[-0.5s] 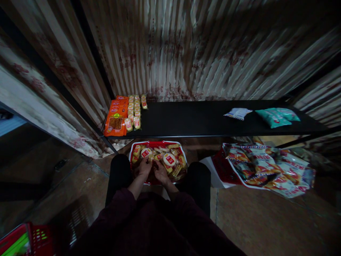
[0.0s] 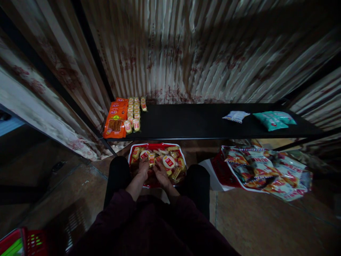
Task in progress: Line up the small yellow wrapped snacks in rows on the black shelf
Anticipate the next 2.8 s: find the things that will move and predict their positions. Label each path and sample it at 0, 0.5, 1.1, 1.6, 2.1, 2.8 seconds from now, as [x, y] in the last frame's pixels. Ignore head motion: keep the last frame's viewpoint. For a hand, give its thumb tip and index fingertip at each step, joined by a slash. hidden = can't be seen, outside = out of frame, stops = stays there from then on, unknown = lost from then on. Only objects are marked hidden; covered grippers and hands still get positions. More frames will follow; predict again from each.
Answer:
right hand: [154, 166]/[153, 161] [156, 164]/[157, 158] [158, 161]/[158, 155] [158, 161]/[159, 155] [157, 161]/[158, 156] [157, 160]/[156, 155]

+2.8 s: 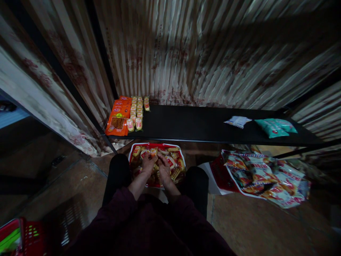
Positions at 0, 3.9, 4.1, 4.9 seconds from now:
small yellow wrapped snack: [154, 154] [156, 152] [157, 153] [158, 147]
right hand: [158, 160]/[157, 155] [159, 161]/[158, 156] [160, 158]/[158, 156] [159, 152]/[158, 149]

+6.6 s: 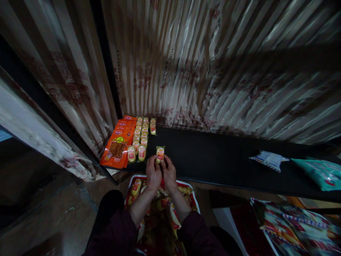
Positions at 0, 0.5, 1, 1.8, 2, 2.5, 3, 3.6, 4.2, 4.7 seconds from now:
small yellow wrapped snack: [160, 154] [160, 145] [158, 140] [155, 133] stops
left hand: [157, 164]/[159, 157] [158, 154]/[158, 147] [156, 146]/[157, 142] [155, 138]/[155, 135] [155, 137]/[155, 134] [155, 138]/[155, 134] [156, 138]/[155, 134] [157, 139]/[155, 134] [157, 140]/[156, 136] [157, 141]/[156, 137]
right hand: [162, 160]/[162, 155] [161, 151]/[161, 147] unknown

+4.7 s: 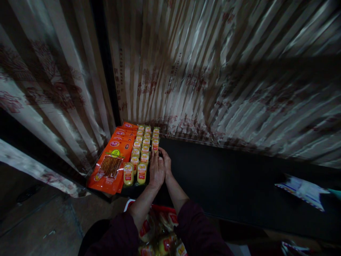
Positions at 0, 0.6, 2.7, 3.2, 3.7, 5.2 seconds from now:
small yellow wrapped snack: hidden hidden [136, 226] [136, 226] [145, 234] [164, 253]
left hand: [160, 158]/[158, 151] [160, 163]/[159, 157] [136, 229]/[136, 218] [136, 230]/[136, 218] [145, 246]/[145, 230] [159, 247]/[157, 238]

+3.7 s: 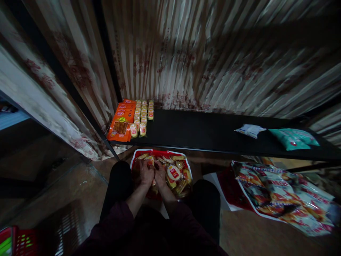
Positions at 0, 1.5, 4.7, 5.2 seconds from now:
small yellow wrapped snack: [150, 161] [161, 160] [162, 159] [161, 157]
left hand: [151, 166]/[151, 160] [158, 159]/[157, 157] unknown
right hand: [153, 165]/[152, 161] [164, 169]/[164, 159] [163, 167]/[163, 163] [167, 165]/[166, 162]

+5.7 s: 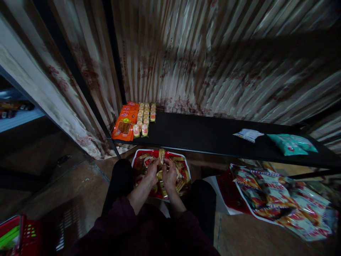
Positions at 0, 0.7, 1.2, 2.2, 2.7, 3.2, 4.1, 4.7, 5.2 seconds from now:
small yellow wrapped snack: [161, 156] [160, 150] [158, 141] [156, 126] [155, 121] stops
right hand: [166, 165]/[163, 160] [163, 156]/[161, 153] [161, 146]/[161, 143] [158, 132]/[158, 129] [157, 128]/[155, 125] [155, 126]/[151, 122] [155, 125]/[152, 122] [151, 128]/[149, 123] [154, 127]/[151, 122]

